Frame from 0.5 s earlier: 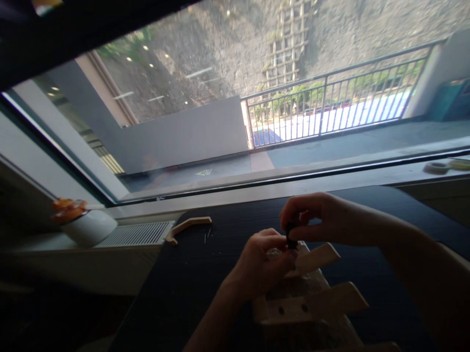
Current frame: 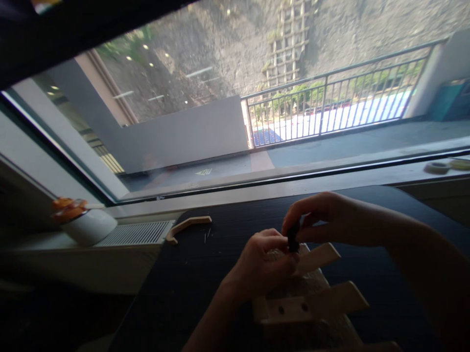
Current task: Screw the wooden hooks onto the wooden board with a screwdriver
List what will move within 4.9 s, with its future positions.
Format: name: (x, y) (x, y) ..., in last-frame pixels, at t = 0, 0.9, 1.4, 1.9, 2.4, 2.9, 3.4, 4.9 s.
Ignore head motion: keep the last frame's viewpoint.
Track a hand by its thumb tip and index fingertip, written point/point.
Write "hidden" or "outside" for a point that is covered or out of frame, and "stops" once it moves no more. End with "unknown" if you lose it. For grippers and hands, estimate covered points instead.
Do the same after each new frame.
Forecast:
black screwdriver: (292, 237) (292, 237) (292, 238) (291, 237) (293, 237) (290, 236) (292, 236) (295, 251)
wooden board with hooks: (303, 305) (302, 304) (302, 304) (303, 304) (303, 305) (303, 305) (303, 304) (300, 316)
left hand: (297, 258)/(303, 257) (297, 256)/(302, 258) (298, 258)/(304, 253) (297, 256)/(301, 258) (296, 257)/(303, 251) (295, 254)/(302, 251) (295, 256)/(303, 252) (275, 235)/(284, 230)
right hand: (295, 240)/(285, 235) (290, 239)/(285, 232) (297, 238)/(282, 235) (291, 240)/(286, 230) (294, 236)/(282, 232) (290, 237)/(281, 228) (295, 238)/(284, 232) (311, 244)/(310, 261)

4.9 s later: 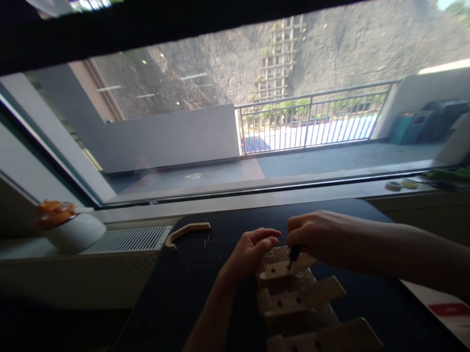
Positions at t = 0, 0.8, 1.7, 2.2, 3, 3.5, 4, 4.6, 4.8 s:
left hand: (277, 240)/(282, 235) (272, 240)/(276, 247) (272, 241)/(276, 248) (266, 248)/(269, 252) (287, 271)/(283, 268) (286, 269)/(282, 268) (288, 269)/(282, 269) stops
right hand: (307, 246)/(306, 259) (294, 250)/(291, 255) (304, 246)/(302, 252) (301, 249)/(303, 254) (298, 247)/(307, 252) (304, 248)/(294, 248) (301, 252)/(302, 256) (300, 252)/(306, 255) (300, 254)/(291, 249)

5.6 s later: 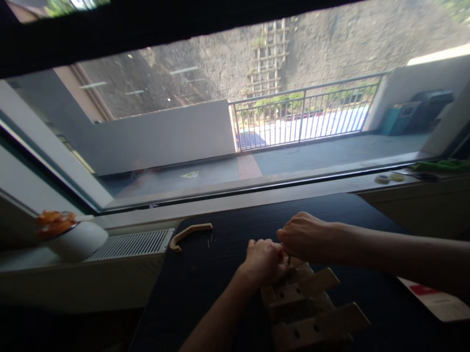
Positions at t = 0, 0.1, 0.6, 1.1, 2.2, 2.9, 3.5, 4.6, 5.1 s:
right hand: (292, 246)/(296, 251) (291, 247)/(295, 251) (298, 245)/(300, 252) (300, 251)/(299, 253) (297, 251)/(298, 258) (299, 251)/(294, 254) (283, 239)/(293, 240) (302, 246)/(295, 249) (293, 253)/(292, 255)

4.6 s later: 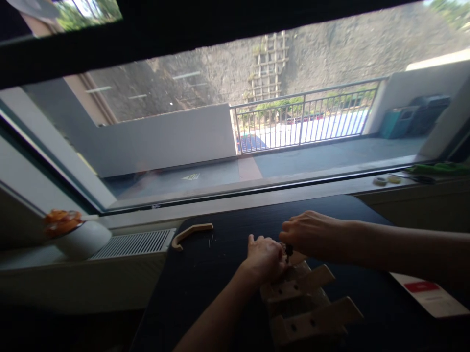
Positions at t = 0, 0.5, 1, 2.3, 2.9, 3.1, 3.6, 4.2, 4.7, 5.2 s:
left hand: (285, 263)/(282, 263) (288, 263)/(280, 263) (271, 272)/(272, 262) (306, 303)/(288, 270) (300, 298)/(287, 267) (296, 295)/(285, 273) (294, 293)/(285, 269) (293, 291)/(284, 269) (294, 291)/(284, 272) (293, 292)/(284, 272)
right hand: (298, 243)/(292, 246) (290, 249)/(289, 251) (299, 241)/(296, 244) (291, 244)/(292, 244) (295, 248)/(290, 250) (294, 243)/(293, 244) (291, 243)/(290, 242) (283, 240)/(288, 239) (300, 242)/(298, 245) (285, 238)/(293, 238)

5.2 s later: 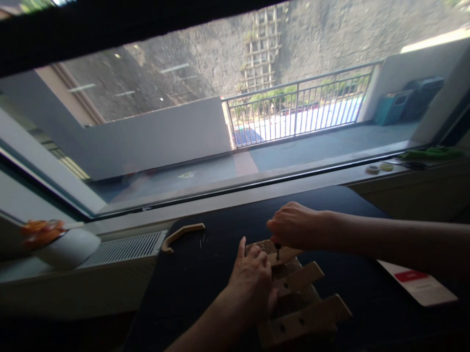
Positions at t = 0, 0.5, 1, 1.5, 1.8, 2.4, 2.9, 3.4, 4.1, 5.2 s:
black screwdriver: (278, 245) (277, 248) (276, 248) (275, 251) (274, 252) (276, 248) (276, 248) (275, 249) (275, 250) (333, 218)
wooden board with hooks: (289, 288) (289, 287) (288, 289) (289, 288) (287, 289) (290, 290) (287, 289) (287, 289) (287, 290) (275, 255)
left hand: (281, 292)/(274, 271) (282, 291)/(274, 270) (282, 291)/(273, 269) (281, 289)/(274, 267) (281, 289)/(274, 265) (281, 289)/(272, 268) (280, 290)/(271, 268) (281, 288)/(273, 267) (281, 288)/(272, 268) (260, 239)/(254, 241)
right hand: (273, 237)/(281, 236) (281, 241)/(280, 245) (273, 240)/(279, 239) (284, 246)/(286, 253) (273, 242)/(281, 244) (287, 244)/(284, 247) (277, 244)/(277, 239) (273, 240)/(277, 238) (284, 245)/(282, 249) (327, 213)/(323, 212)

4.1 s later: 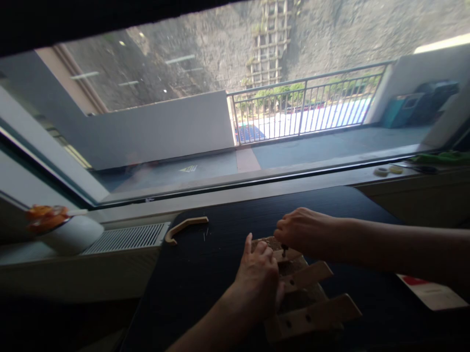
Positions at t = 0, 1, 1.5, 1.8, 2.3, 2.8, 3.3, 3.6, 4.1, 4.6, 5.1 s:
black screwdriver: (284, 246) (348, 217) (307, 251) (298, 260) (285, 263) (284, 263) (278, 270) stops
wooden board with hooks: (295, 286) (282, 252) (283, 269) (280, 269) (279, 269) (278, 270) (281, 276) stops
left hand: (288, 284)/(279, 264) (267, 235)/(261, 236) (263, 289)/(260, 274) (265, 290)/(262, 277) (265, 290)/(262, 277) (266, 291)/(266, 278) (269, 288)/(272, 276) stops
right hand: (295, 242)/(292, 246) (342, 212)/(337, 211) (295, 254)/(295, 254) (291, 260)/(291, 259) (283, 259)/(286, 264) (282, 259)/(286, 267) (276, 270)/(277, 279) (275, 246)/(281, 250) (279, 262)/(279, 272) (274, 254)/(276, 259) (278, 253)/(282, 259)

